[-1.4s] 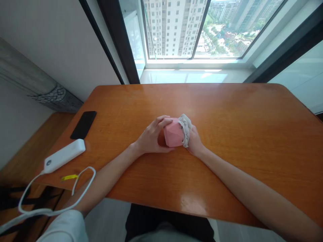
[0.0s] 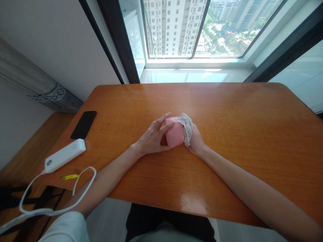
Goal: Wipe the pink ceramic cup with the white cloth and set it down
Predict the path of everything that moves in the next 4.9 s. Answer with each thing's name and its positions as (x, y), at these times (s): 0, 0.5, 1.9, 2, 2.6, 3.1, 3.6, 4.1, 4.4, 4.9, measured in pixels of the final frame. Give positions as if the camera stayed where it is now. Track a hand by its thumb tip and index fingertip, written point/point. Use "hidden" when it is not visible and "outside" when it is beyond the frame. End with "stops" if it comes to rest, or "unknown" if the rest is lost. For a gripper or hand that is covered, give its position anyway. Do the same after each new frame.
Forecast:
pink ceramic cup: (175, 132) (175, 132) (172, 133) (172, 133) (174, 133) (174, 132) (173, 132) (169, 136) (169, 136) (176, 132)
left hand: (173, 149)/(174, 122) (173, 152)/(172, 120) (173, 151)/(170, 118) (173, 154)/(169, 117) (173, 150)/(173, 122) (174, 151)/(173, 120) (173, 156)/(167, 114) (172, 151)/(170, 121) (171, 152)/(169, 121) (174, 152)/(174, 123)
right hand: (179, 121)/(178, 125) (180, 121)/(180, 127) (177, 126)/(179, 134) (178, 124)/(178, 130) (178, 122)/(177, 128) (180, 121)/(178, 128) (180, 123)/(180, 132) (175, 128)/(180, 137) (176, 128)/(179, 137) (179, 121)/(178, 126)

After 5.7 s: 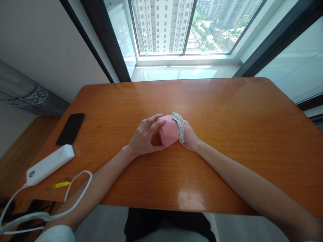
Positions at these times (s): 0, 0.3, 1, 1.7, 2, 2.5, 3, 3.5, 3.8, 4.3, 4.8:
pink ceramic cup: (169, 131) (168, 131) (165, 132) (162, 135) stops
white cloth: (179, 126) (179, 126) (176, 127) (174, 129) stops
left hand: (166, 145)/(165, 121) (168, 148)/(164, 118) (167, 145)/(158, 119) (156, 125)/(159, 128) (154, 130)/(159, 117) (163, 149)/(168, 135) (167, 152)/(165, 121) (166, 145)/(162, 121) (159, 131)/(162, 123) (163, 159)/(167, 134) (167, 154)/(167, 125)
right hand: (171, 119)/(171, 122) (170, 120)/(172, 124) (168, 122)/(171, 131) (166, 124)/(168, 133) (166, 126)/(169, 133) (167, 124)/(169, 131) (166, 125)/(172, 133) (166, 127)/(171, 136) (166, 129)/(173, 138) (166, 127)/(170, 135) (166, 128)/(172, 134)

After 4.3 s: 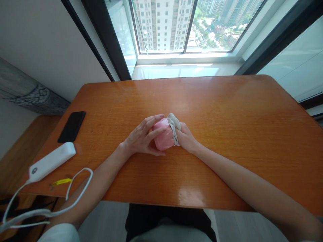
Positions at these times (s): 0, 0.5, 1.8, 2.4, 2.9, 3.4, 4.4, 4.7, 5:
pink ceramic cup: (164, 134) (163, 134) (162, 135) (162, 135) (160, 136) (156, 137) (160, 137) (164, 138) (167, 134)
white cloth: (174, 126) (174, 126) (173, 128) (173, 128) (172, 130) (170, 138) (172, 140) (175, 134) (177, 128)
left hand: (163, 157)/(166, 131) (167, 151)/(166, 122) (163, 159)/(166, 129) (168, 149)/(166, 122) (164, 136)/(161, 122) (156, 121)/(163, 128) (165, 158)/(162, 123) (170, 155)/(168, 128) (165, 144)/(179, 150)
right hand: (166, 125)/(170, 133) (166, 126)/(172, 132) (165, 126)/(170, 134) (166, 127)/(172, 134) (164, 130)/(171, 137) (167, 140)/(169, 146) (168, 140)/(167, 142) (167, 133)/(166, 136) (168, 122)/(165, 129)

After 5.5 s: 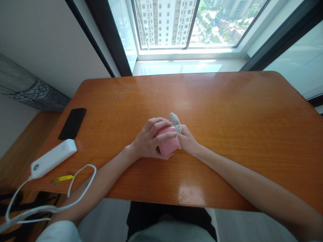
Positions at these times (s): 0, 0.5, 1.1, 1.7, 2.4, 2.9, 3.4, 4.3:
pink ceramic cup: (168, 141) (165, 137) (172, 136) (168, 134) (172, 134) (166, 133) (172, 133) (172, 132)
white cloth: (176, 124) (178, 129) (177, 118) (184, 129) (181, 121) (181, 129) (181, 121) (183, 118)
left hand: (172, 153)/(176, 136) (171, 154)/(169, 117) (174, 151)/(176, 130) (175, 154)/(167, 116) (173, 153)/(172, 126) (171, 155)/(164, 112) (174, 153)/(170, 122) (175, 154)/(166, 115)
right hand: (164, 132)/(171, 137) (165, 138)/(173, 142) (170, 122)/(166, 120) (169, 134)/(174, 141) (171, 125)/(172, 131) (169, 131)/(177, 140) (171, 125)/(173, 132) (173, 119)/(167, 123)

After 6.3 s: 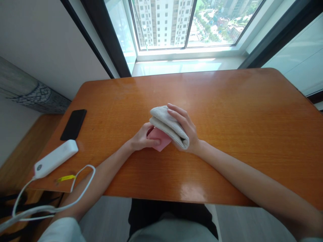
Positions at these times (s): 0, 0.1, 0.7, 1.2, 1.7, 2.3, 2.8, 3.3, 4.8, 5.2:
pink ceramic cup: (159, 138) (162, 140) (160, 131) (160, 125) (161, 126) hidden hidden (156, 128) hidden hidden
white cloth: (168, 125) (167, 126) (168, 121) (169, 118) (169, 119) (160, 127) (159, 127) (165, 121) (159, 129) (159, 127)
left hand: (163, 144)/(169, 129) (166, 149)/(169, 134) (167, 133)/(165, 115) (159, 126)/(159, 119) (162, 126)/(160, 119) (162, 126)/(159, 122) stops
right hand: (168, 135)/(167, 113) (168, 133)/(163, 116) (170, 124)/(166, 108) (167, 123)/(166, 107) (167, 124)/(167, 108) (158, 139)/(153, 122) (158, 137)/(153, 121) (164, 128)/(162, 110) (158, 139)/(148, 127) (159, 138)/(150, 124)

